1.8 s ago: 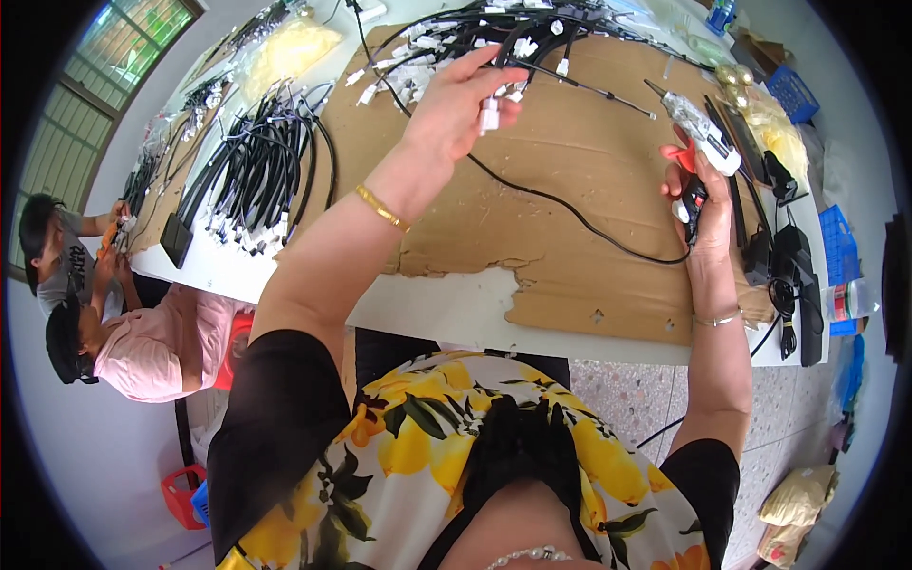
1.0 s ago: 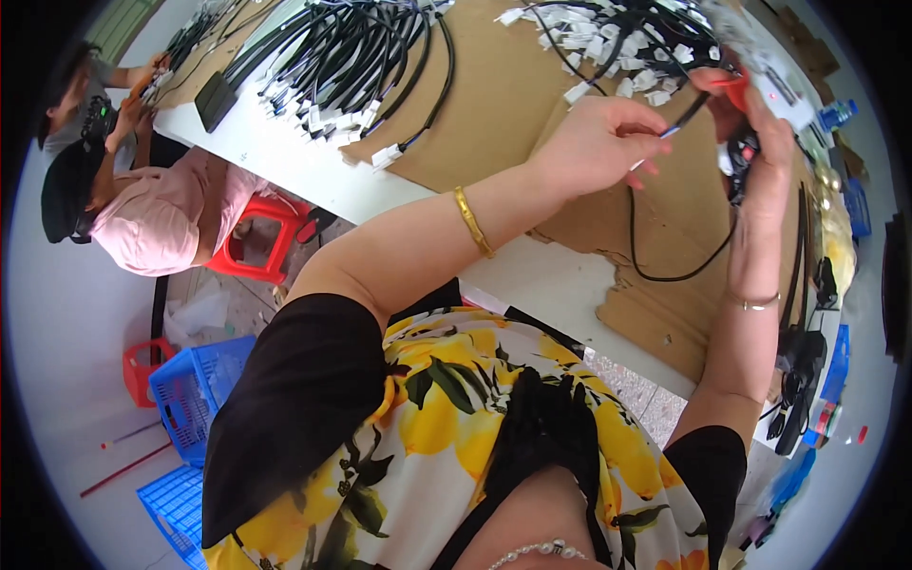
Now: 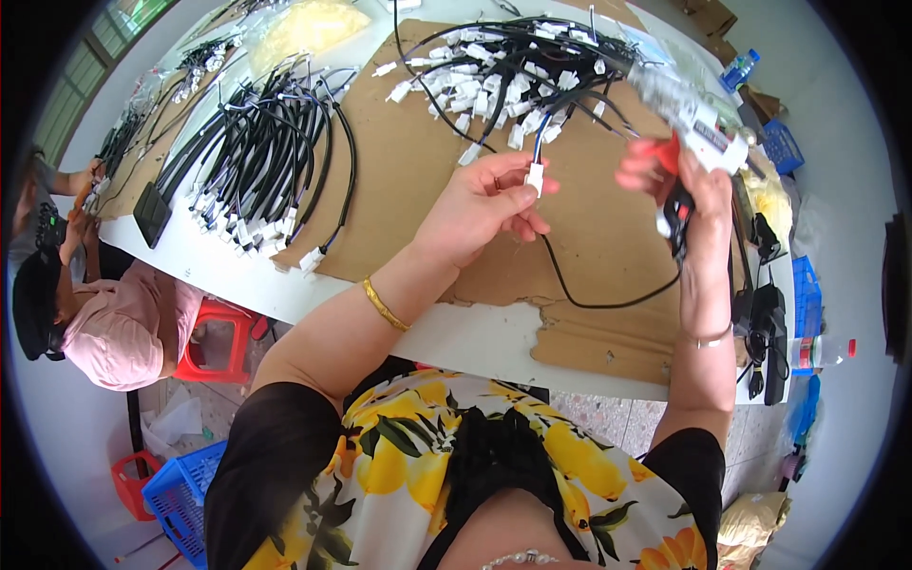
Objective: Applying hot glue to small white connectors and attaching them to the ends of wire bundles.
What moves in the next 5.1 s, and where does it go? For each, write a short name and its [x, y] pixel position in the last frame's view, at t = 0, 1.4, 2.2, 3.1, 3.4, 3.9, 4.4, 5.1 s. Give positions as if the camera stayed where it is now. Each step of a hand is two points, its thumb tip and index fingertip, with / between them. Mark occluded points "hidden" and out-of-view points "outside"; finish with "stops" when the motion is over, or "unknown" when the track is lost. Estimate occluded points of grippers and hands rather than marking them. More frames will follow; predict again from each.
white hot glue gun with red trigger: [695, 128] [632, 214] stops
black cable with white connector: [584, 94] [615, 125] [613, 123] [610, 113] [611, 115] [614, 124] [627, 155] [621, 144]
left hand: [530, 185]/[542, 166] [524, 184]/[527, 167] [522, 184]/[524, 167] [525, 186]/[529, 168] [524, 186]/[528, 168] [526, 185]/[527, 169] [523, 186]/[523, 173] [519, 174]/[520, 156]
right hand: [689, 150]/[653, 132] [612, 251]/[609, 229] [610, 249]/[613, 246] stops

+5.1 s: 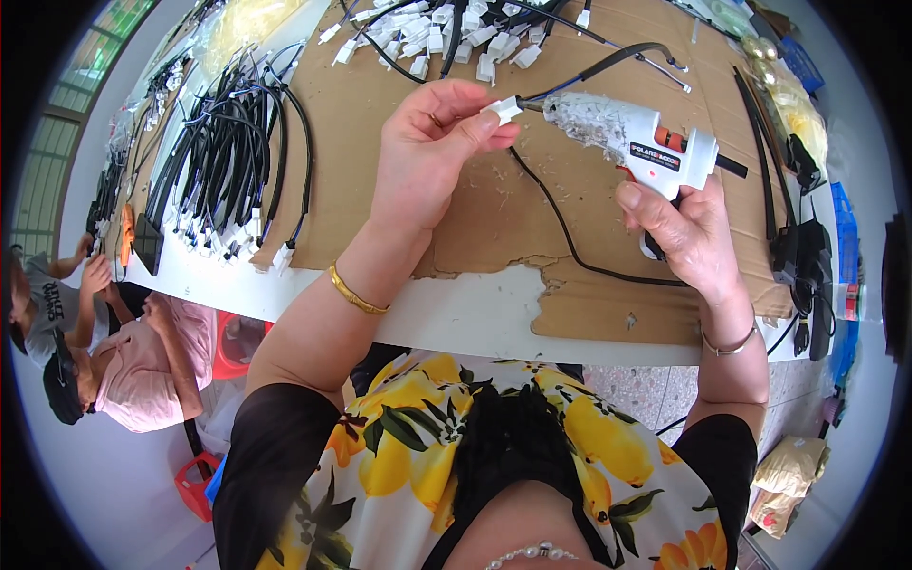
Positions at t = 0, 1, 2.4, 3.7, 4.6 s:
black cable with white connector: [616, 57] [628, 77] [667, 92] [607, 52] [626, 64]
left hand: [490, 115]/[488, 93] [487, 118]/[473, 87] [490, 116]/[487, 90] [466, 96]/[487, 100] [476, 108]/[493, 119]

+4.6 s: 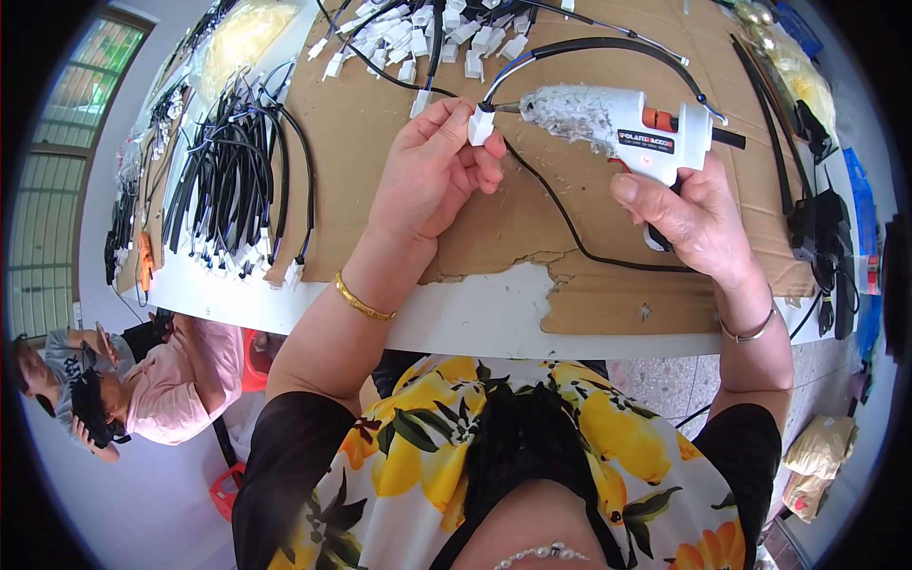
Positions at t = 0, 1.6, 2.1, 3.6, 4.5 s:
white hot glue gun with red trigger: [631, 125] [666, 104] [656, 100] [659, 75] [685, 74]
black cable with white connector: [606, 43] hidden [179, 182] hidden hidden
right hand: [619, 185]/[615, 166] [665, 149]/[631, 135] [665, 149]/[639, 150] [666, 113]/[620, 92] [685, 93]/[639, 68]

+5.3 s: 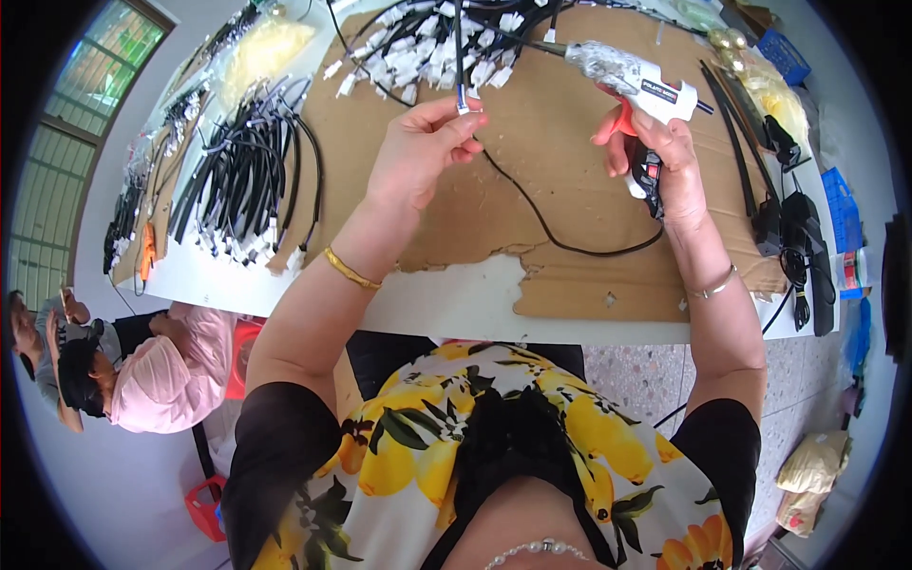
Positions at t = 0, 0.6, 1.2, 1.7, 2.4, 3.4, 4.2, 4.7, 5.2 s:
white hot glue gun with red trigger: [648, 88] [598, 132] [587, 143] [576, 151] [575, 151] [580, 140] stops
black cable with white connector: [459, 21] [475, 64] [366, 92] [431, 70] [422, 71] [449, 57] [456, 54] stops
left hand: [471, 120]/[478, 111] [483, 147]/[484, 127] [487, 154]/[474, 140] [488, 153]/[475, 144] [487, 152]/[472, 142] [486, 144]/[471, 123] [480, 149]/[466, 134] stops
right hand: [645, 109]/[605, 90] [584, 179]/[576, 163] [576, 192]/[574, 171] [567, 198]/[569, 180] [566, 200]/[561, 161] [572, 188]/[571, 171] stops

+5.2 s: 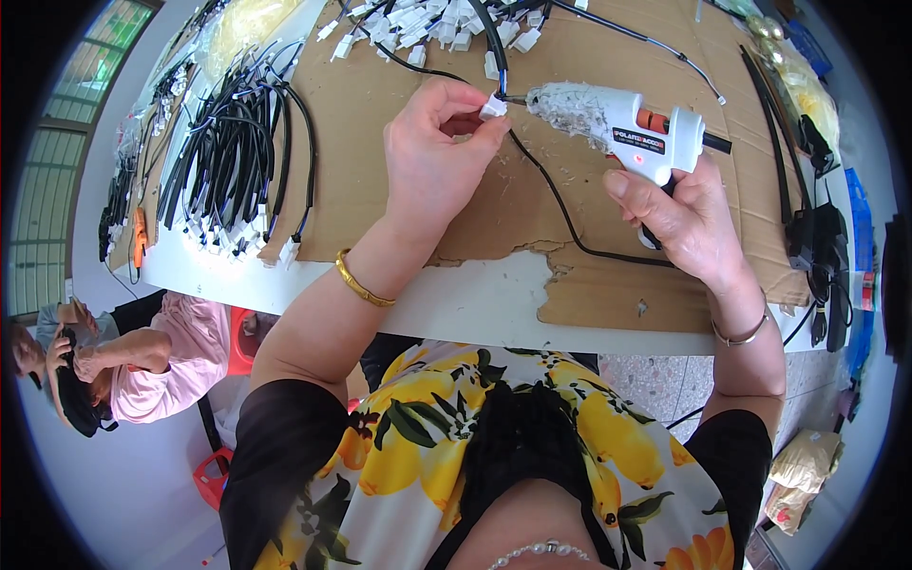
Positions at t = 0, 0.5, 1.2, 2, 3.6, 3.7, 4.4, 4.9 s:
white hot glue gun with red trigger: [627, 125] [634, 120] [641, 111] [640, 118] [644, 116] stops
black cable with white connector: [480, 9] [487, 3] [495, 4] [505, 4] [518, 7] [519, 7] [522, 7] outside
left hand: [501, 121]/[483, 106] [500, 119]/[491, 96] [491, 120]/[500, 93] [487, 118]/[491, 85] [482, 113]/[475, 93] stops
right hand: [612, 183]/[613, 161] [620, 174]/[619, 160] [633, 157]/[625, 176] [625, 171]/[622, 166] [633, 167]/[631, 165] [634, 167]/[632, 163] [635, 165]/[620, 160] [633, 158]/[623, 152]

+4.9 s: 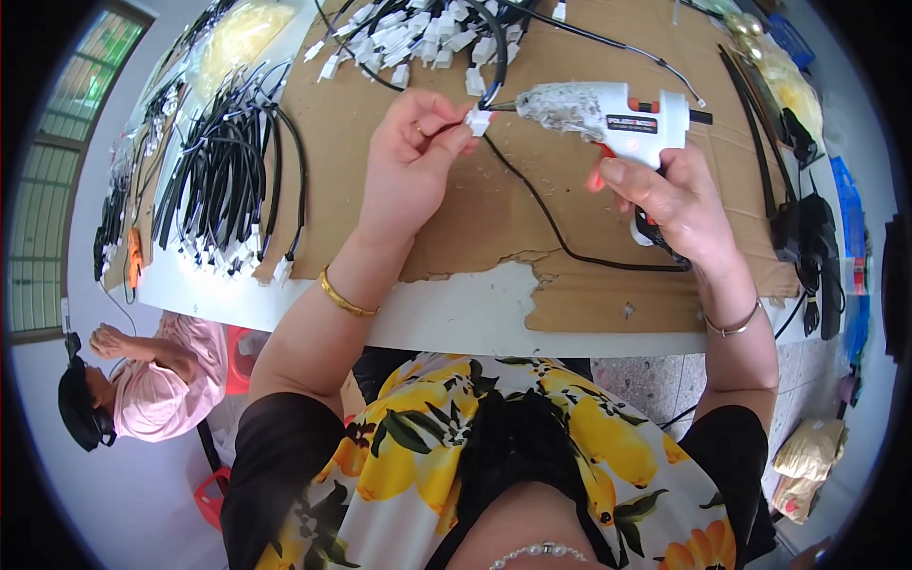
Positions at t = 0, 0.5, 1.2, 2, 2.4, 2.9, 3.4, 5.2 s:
left hand: [461, 128]/[456, 112] [461, 127]/[455, 115] [462, 126]/[452, 114] [459, 126]/[450, 112] [462, 129]/[452, 112] [475, 139]/[450, 115] stops
right hand: [609, 166]/[600, 160] [608, 165]/[601, 163] [615, 164]/[606, 163] [612, 169]/[606, 172] [612, 173]/[607, 174] [623, 166]/[607, 165] [612, 165]/[602, 166] [597, 181]/[593, 163]

